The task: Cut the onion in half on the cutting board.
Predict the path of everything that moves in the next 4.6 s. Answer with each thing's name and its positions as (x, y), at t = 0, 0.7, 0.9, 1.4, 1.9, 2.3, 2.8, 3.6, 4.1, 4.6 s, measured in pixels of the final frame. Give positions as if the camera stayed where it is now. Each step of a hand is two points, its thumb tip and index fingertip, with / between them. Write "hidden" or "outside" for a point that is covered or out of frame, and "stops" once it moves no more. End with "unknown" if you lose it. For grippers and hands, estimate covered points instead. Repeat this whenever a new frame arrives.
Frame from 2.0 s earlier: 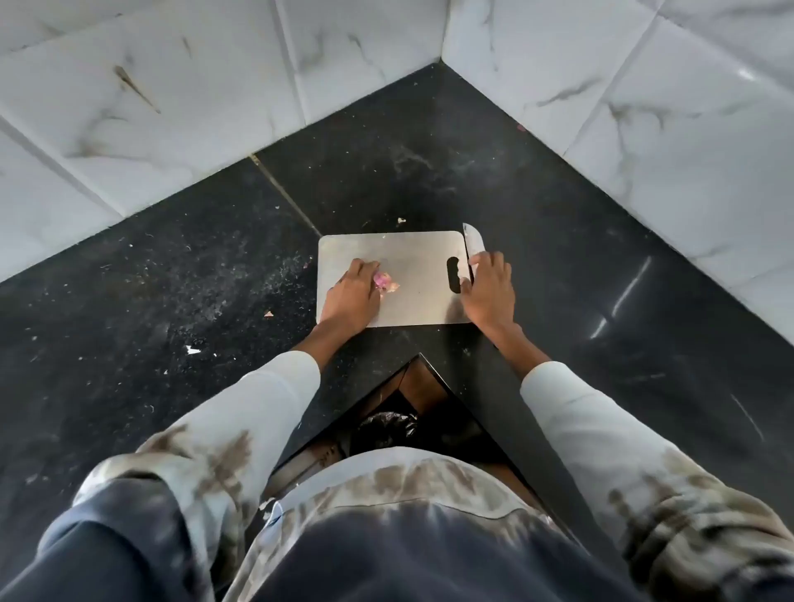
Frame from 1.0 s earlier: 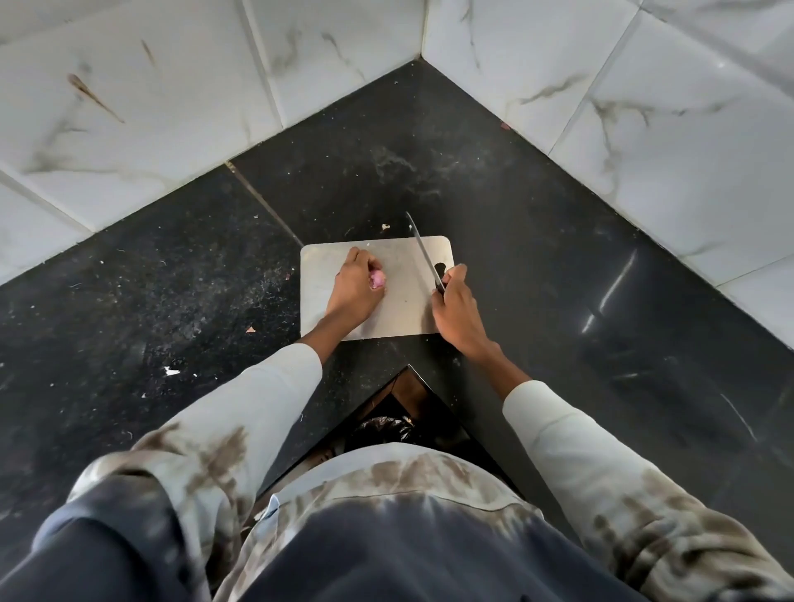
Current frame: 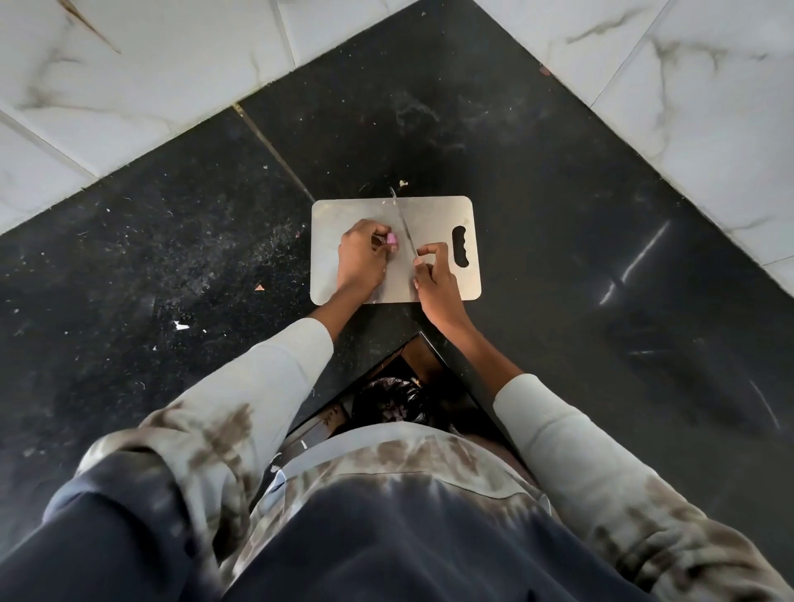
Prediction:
kitchen knife with black handle: (407, 232) (397, 232) (395, 232) (391, 225) (396, 240) (418, 241) (414, 236) (406, 233) (398, 234) (398, 235)
right hand: (420, 262)/(420, 255) (415, 262)/(414, 261) (415, 263)/(414, 260) (409, 255)/(410, 256) (415, 281)/(414, 281) (430, 271)/(429, 265) (423, 262)/(423, 259) (418, 263)/(417, 256) (412, 265)/(413, 262) (413, 269)/(416, 259)

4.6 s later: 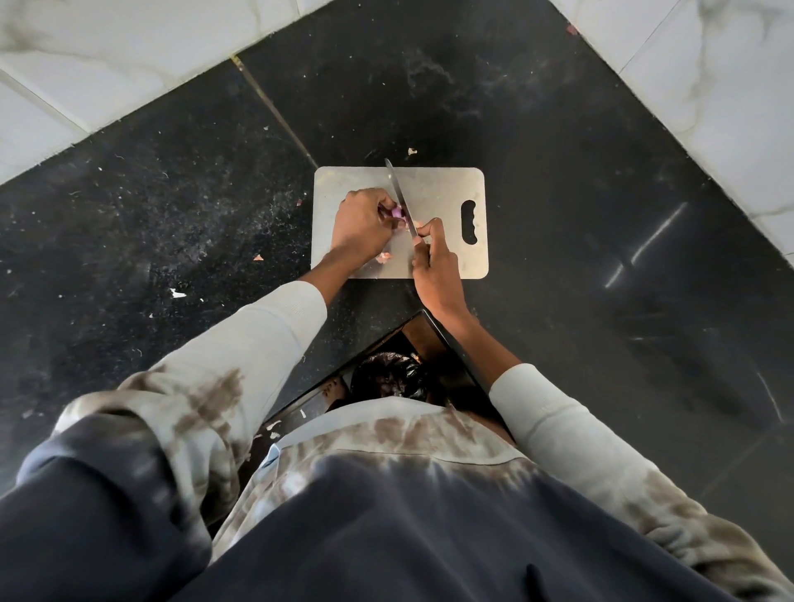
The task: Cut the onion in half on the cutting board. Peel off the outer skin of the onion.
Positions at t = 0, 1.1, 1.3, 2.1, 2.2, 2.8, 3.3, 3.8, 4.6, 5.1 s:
kitchen knife with black handle: (404, 207) (398, 198) (398, 200) (413, 204) (408, 204) (388, 215) (459, 209) (456, 207) (495, 202) (494, 207)
left hand: (397, 223)/(396, 214) (395, 223)/(393, 219) (395, 222)/(396, 220) (381, 224)/(374, 191) (373, 230)/(363, 194) (342, 256)/(342, 236) (395, 255)/(398, 231) (391, 231)/(373, 202) (389, 219)/(376, 208) (390, 226)/(383, 210)
right hand: (418, 243)/(423, 234) (418, 235)/(418, 229) (415, 238)/(417, 230) (428, 236)/(429, 232) (423, 237)/(423, 233) (405, 244)/(406, 235) (469, 233)/(461, 237) (453, 238)/(478, 223) (481, 222)/(501, 210) (403, 217)/(407, 208)

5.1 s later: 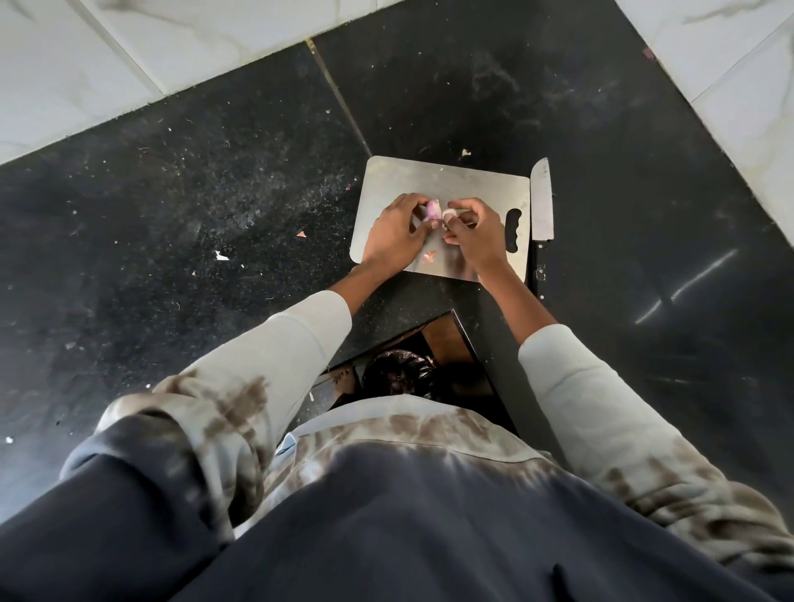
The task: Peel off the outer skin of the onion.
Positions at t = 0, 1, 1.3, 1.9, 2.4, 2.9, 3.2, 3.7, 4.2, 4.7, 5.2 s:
small onion: (431, 210) (424, 212) (415, 208) (431, 208) (425, 211) (422, 215) (420, 212) (432, 211) stops
bunch of pink onion peels: (449, 217) (449, 217) (441, 230) (441, 240) stops
left hand: (434, 222)/(430, 205) (417, 228)/(424, 207) (405, 227)/(413, 201) (426, 224)/(431, 203) (423, 232)/(424, 206) (426, 230)/(416, 210) (424, 228)/(414, 206) (439, 224)/(424, 202) (435, 218)/(425, 208) (434, 203)/(426, 201) (424, 201)/(430, 212)
right hand: (448, 215)/(453, 207) (442, 217)/(449, 213) (446, 224)/(446, 221) (433, 208)/(441, 209) (437, 217)/(444, 215) (441, 224)/(445, 222) (449, 213)/(447, 218) (439, 217)/(445, 220) (437, 221)/(442, 231) (444, 211)/(441, 226) (444, 219)/(446, 230)

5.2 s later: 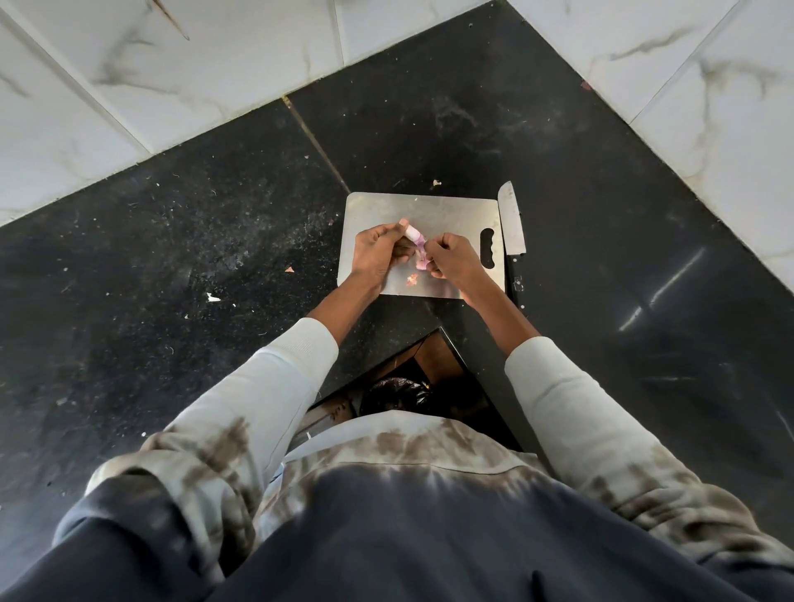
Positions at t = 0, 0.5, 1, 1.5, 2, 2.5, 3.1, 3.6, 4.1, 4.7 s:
small onion: (413, 235) (413, 233) (414, 230) (416, 232) (408, 227) (408, 230) (413, 230) (412, 228) (402, 225) (390, 225)
left hand: (402, 228)/(409, 238) (404, 228)/(412, 230) (407, 232)/(408, 229) (411, 232)/(412, 226) (405, 225)/(414, 233) (413, 233)/(407, 229) (414, 238)/(410, 231) (413, 228)/(414, 227) (392, 223)/(404, 226) (394, 234)/(392, 215)
right hand: (423, 243)/(426, 253) (416, 239)/(424, 246) (418, 238)/(422, 244) (419, 235)/(425, 244) (422, 236)/(430, 244) (421, 230)/(430, 231) (427, 229)/(430, 233) (427, 225)/(430, 226) (431, 225)/(434, 229) (435, 245)/(436, 239)

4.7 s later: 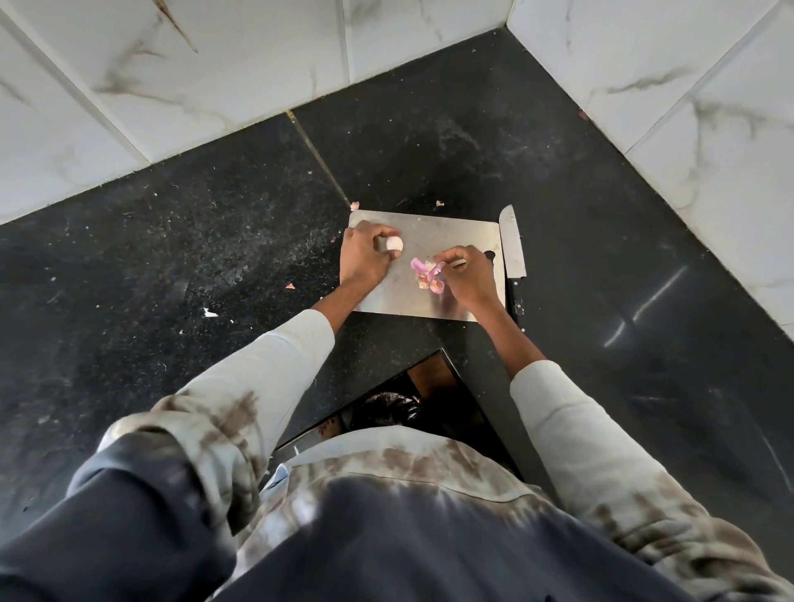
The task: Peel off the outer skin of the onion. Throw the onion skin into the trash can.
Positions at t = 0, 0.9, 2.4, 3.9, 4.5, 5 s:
bunch of pink onion peels: (428, 276) (433, 273) hidden (422, 282) (423, 293) (439, 352)
orange onion skin scrap: (289, 287) (292, 315) (315, 276) hidden hidden hidden
left hand: (397, 253)/(395, 235) (295, 317)/(290, 290) (306, 283)/(308, 281) (412, 279)/(419, 285) (415, 294)/(432, 286) (424, 349)/(441, 339)
right hand: (438, 266)/(439, 260) (373, 240)/(369, 237) (352, 204)/(351, 199) (429, 289)/(429, 276) (430, 289)/(429, 295) (445, 340)/(444, 343)

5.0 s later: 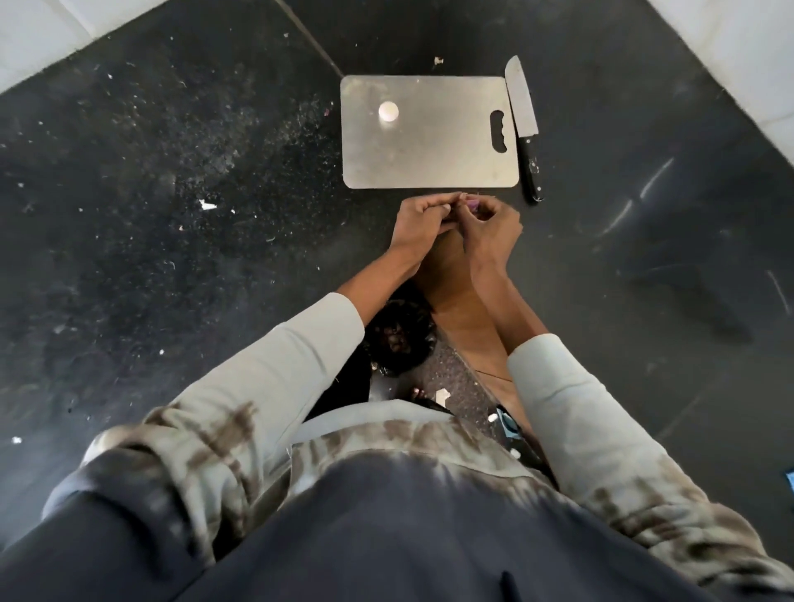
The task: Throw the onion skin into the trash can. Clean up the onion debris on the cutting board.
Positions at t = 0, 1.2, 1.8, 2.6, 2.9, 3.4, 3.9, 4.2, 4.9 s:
small onion: (388, 112) (388, 112) (388, 112) (388, 112) (388, 112) (391, 115) (422, 126) (423, 130) (425, 134)
bunch of pink onion peels: (462, 206) (420, 348) (431, 372) hidden hidden hidden hidden hidden hidden
left hand: (441, 216)/(457, 205) (410, 342)/(413, 335) (443, 292)/(445, 263) (373, 154)/(371, 113) (377, 157)/(370, 115) (378, 139)/(364, 118) (392, 134)/(374, 108) (423, 139)/(420, 114) (428, 134)/(420, 122)
right hand: (463, 202)/(462, 207) (431, 359)/(425, 348) (455, 285)/(453, 264) (425, 148)/(427, 122) (397, 126)/(403, 101) (389, 119)/(388, 104) (416, 133)/(425, 116) (426, 129)/(430, 124) (447, 159)/(438, 131)

